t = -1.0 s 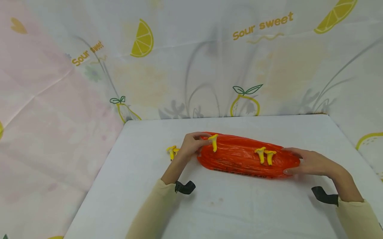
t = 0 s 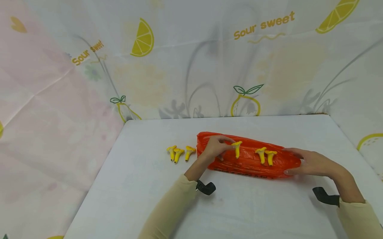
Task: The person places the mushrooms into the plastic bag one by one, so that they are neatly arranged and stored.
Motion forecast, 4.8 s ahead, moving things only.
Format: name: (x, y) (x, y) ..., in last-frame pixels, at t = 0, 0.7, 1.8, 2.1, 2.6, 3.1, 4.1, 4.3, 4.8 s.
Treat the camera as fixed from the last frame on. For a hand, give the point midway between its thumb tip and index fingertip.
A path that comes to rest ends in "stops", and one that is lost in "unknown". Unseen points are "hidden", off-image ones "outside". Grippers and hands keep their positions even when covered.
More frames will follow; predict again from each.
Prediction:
yellow chanterelle mushroom: (237, 148) (247, 151) (252, 154) stops
left hand: (232, 145) (243, 148) (250, 151) (248, 150) (237, 146) (220, 147) (197, 148) (191, 148) (179, 150)

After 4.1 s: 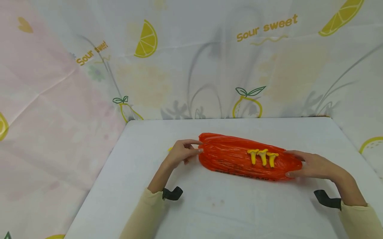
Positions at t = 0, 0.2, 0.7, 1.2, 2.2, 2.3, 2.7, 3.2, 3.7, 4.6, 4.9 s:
yellow chanterelle mushroom: (173, 153) (173, 153) (173, 153) (173, 153) (173, 153) (173, 153) (173, 153) (172, 149) (178, 145) (198, 142) (204, 142)
left hand: (199, 149) (193, 149) (181, 151) (171, 151) (167, 151) (167, 151) (166, 151) (165, 149) (171, 144) (191, 141) (198, 141)

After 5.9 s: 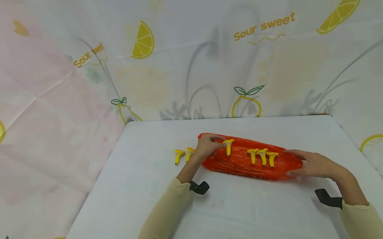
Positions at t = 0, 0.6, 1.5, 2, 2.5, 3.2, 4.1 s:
yellow chanterelle mushroom: (228, 146) (238, 149) (244, 153) stops
left hand: (223, 144) (234, 147) (239, 150) (235, 147) (227, 147) (215, 145) (197, 144)

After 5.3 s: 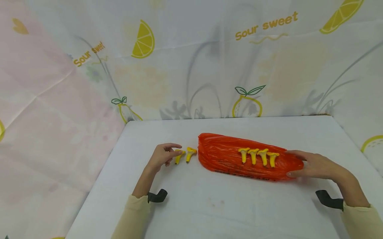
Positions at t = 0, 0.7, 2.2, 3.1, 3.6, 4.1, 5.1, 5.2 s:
yellow chanterelle mushroom: (178, 157) (179, 156) (188, 146) (207, 143) (220, 144) (229, 147) (235, 151) (235, 152)
left hand: (178, 151) (175, 153) (184, 143) (202, 140) (217, 141) (226, 143) (233, 148) (233, 148)

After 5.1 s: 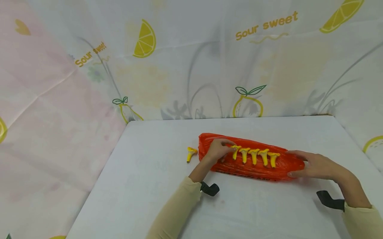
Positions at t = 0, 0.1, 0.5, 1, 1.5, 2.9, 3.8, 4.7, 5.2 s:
left hand: (233, 148) (234, 148) (234, 149) (231, 147) (221, 145) (193, 147) (189, 151) stops

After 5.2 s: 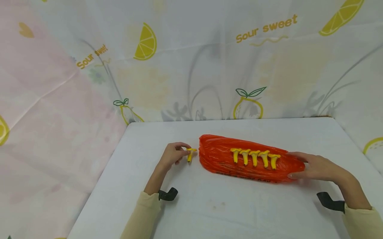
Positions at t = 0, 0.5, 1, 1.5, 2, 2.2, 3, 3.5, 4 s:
yellow chanterelle mushroom: (191, 154) (191, 151) (198, 147) (210, 145) (223, 148) (226, 148) (227, 152) stops
left hand: (187, 151) (187, 147) (194, 143) (206, 141) (220, 144) (223, 145) (225, 147) (224, 147) (208, 142)

